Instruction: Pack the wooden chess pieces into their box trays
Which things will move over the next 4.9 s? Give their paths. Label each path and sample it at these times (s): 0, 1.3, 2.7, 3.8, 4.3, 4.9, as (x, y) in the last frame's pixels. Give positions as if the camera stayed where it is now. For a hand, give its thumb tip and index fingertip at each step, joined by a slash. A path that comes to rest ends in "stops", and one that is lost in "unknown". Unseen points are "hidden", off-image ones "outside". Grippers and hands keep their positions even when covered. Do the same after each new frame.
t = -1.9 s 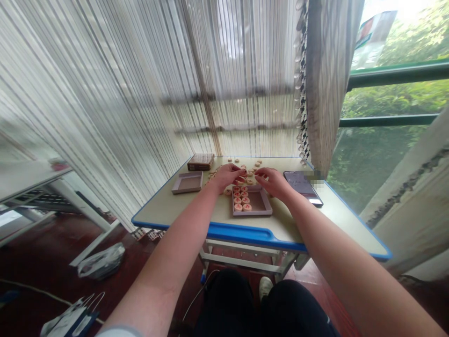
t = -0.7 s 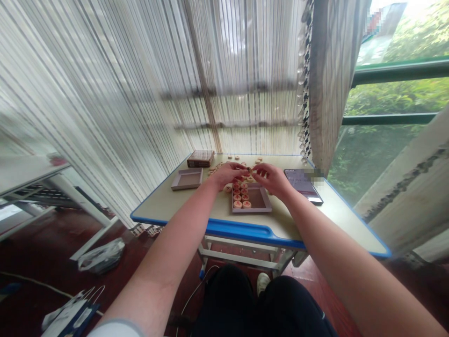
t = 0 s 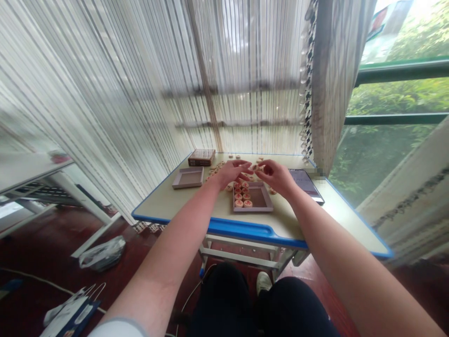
round wooden chess piece: (256, 168) (258, 187) stops
round wooden chess piece: hidden hidden hidden (237, 176) (246, 170) (253, 171)
left hand: (252, 163)/(252, 165) (240, 155)/(241, 163) (234, 169)/(233, 169) (240, 178)/(239, 176) (248, 170)/(246, 167) (253, 171)/(251, 169)
right hand: (257, 172)/(258, 167) (258, 190)/(257, 188) (261, 186)/(260, 184) (262, 180)/(261, 170) (258, 178)/(255, 172) (254, 174)/(253, 169)

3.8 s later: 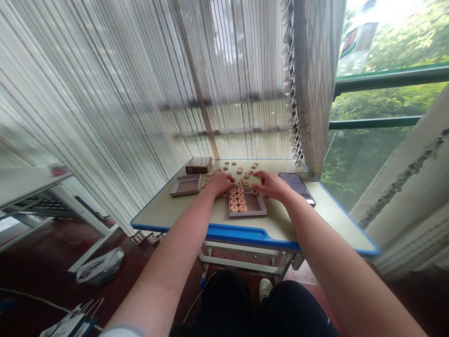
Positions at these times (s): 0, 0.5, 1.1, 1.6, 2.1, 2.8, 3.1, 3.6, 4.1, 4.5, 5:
round wooden chess piece: (232, 182) (241, 176) (247, 177) (253, 193) stops
round wooden chess piece: hidden hidden hidden hidden hidden hidden hidden hidden hidden (233, 181) (243, 175)
left hand: (235, 184)/(234, 182) (241, 176)/(240, 173) (246, 177)/(245, 174) (247, 177)/(245, 178) (242, 175)/(239, 178) (240, 174)/(238, 176) (240, 175)/(238, 177) (230, 175)/(231, 173) (230, 179)/(235, 176) (233, 182)/(235, 181) (243, 178)/(243, 168)
right hand: (255, 185)/(254, 175) (251, 183)/(248, 177) (247, 180)/(247, 174) (254, 198)/(254, 195) (254, 199)/(252, 197) (256, 198)/(256, 196) (257, 198)/(256, 196) (255, 192)/(256, 192) (255, 187)/(256, 186) (255, 186)/(255, 186) (255, 180)/(252, 174)

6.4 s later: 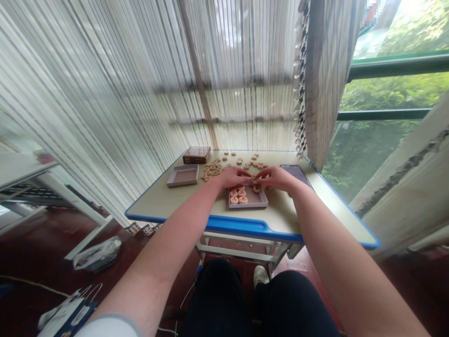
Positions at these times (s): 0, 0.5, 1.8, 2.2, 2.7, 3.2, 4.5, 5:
left hand: (251, 180)/(251, 178) (251, 180)/(252, 179) (230, 167)/(227, 167) (229, 168)/(227, 169) (227, 167)/(229, 167) stops
right hand: (256, 182)/(256, 179) (257, 183)/(255, 180) (270, 169)/(268, 164) (271, 175)/(269, 172) (269, 177)/(266, 174) (267, 176)/(266, 169) (261, 174)/(261, 174) (262, 171)/(261, 170)

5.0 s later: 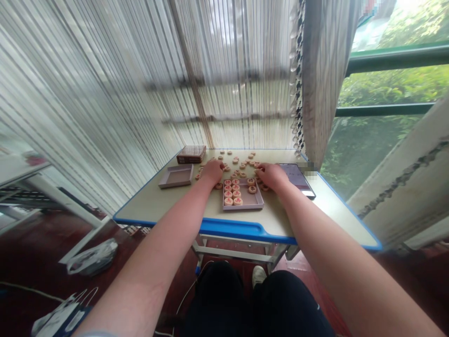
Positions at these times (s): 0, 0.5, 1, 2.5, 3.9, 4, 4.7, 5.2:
round wooden chess piece: hidden hidden hidden hidden hidden (217, 163) (248, 166) (251, 187)
left hand: (220, 169)/(224, 168) (219, 168)/(222, 168) (222, 167)/(221, 167) (205, 153)/(209, 150) (214, 170)/(215, 169) (220, 164)/(220, 163) (236, 162)/(235, 168) (228, 161)/(227, 164)
right hand: (258, 171)/(257, 170) (264, 171)/(260, 168) (275, 173)/(269, 165) (261, 169)/(256, 165) (265, 162)/(261, 157) (263, 163)/(259, 159) (249, 170)/(248, 165) (254, 191)/(251, 187)

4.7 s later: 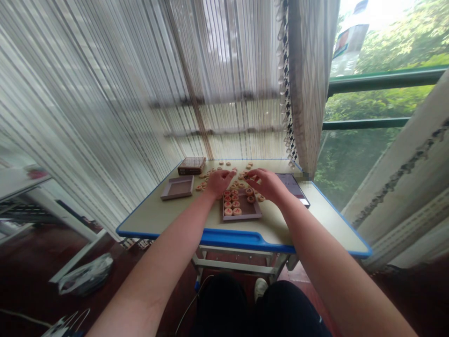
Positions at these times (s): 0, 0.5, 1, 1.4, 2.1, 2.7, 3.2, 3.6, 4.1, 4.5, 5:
round wooden chess piece: (246, 177) (249, 197) stops
left hand: (235, 174)/(234, 179) (227, 173)/(226, 176) (226, 174)/(226, 176) (225, 174)/(226, 176) (221, 173)/(222, 168) (225, 176)/(226, 173) (221, 178)/(226, 175) (217, 177)/(224, 174) (215, 178)/(220, 174) (218, 181)/(219, 177) (216, 180)/(217, 178)
right hand: (247, 181)/(246, 177) (252, 201)/(249, 197) (252, 201)/(250, 198) (252, 201)/(251, 197) (271, 175)/(265, 171) (269, 179)/(267, 176) (262, 184)/(258, 181) (254, 179)/(254, 176) (257, 182)/(256, 181) (257, 181)/(254, 179) (260, 183)/(253, 179)

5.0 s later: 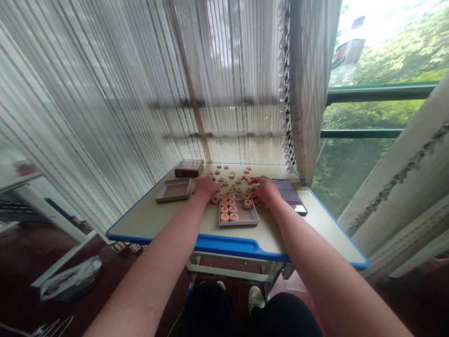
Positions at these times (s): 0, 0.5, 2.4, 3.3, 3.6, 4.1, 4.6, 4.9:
round wooden chess piece: hidden hidden hidden hidden hidden hidden (212, 185) (224, 179)
left hand: (214, 183)/(215, 181) (215, 182)/(216, 181) (209, 177)/(213, 173) (210, 187)/(210, 187) (213, 198)/(211, 194) (211, 193)/(210, 191) (211, 196)/(212, 191) (227, 185)/(223, 179)
right hand: (259, 187)/(251, 183) (261, 187)/(253, 183) (257, 185)/(252, 183) (254, 184)/(249, 182) (254, 183)/(250, 180) (254, 184)/(250, 181) (253, 183)/(250, 178) (248, 184)/(244, 179)

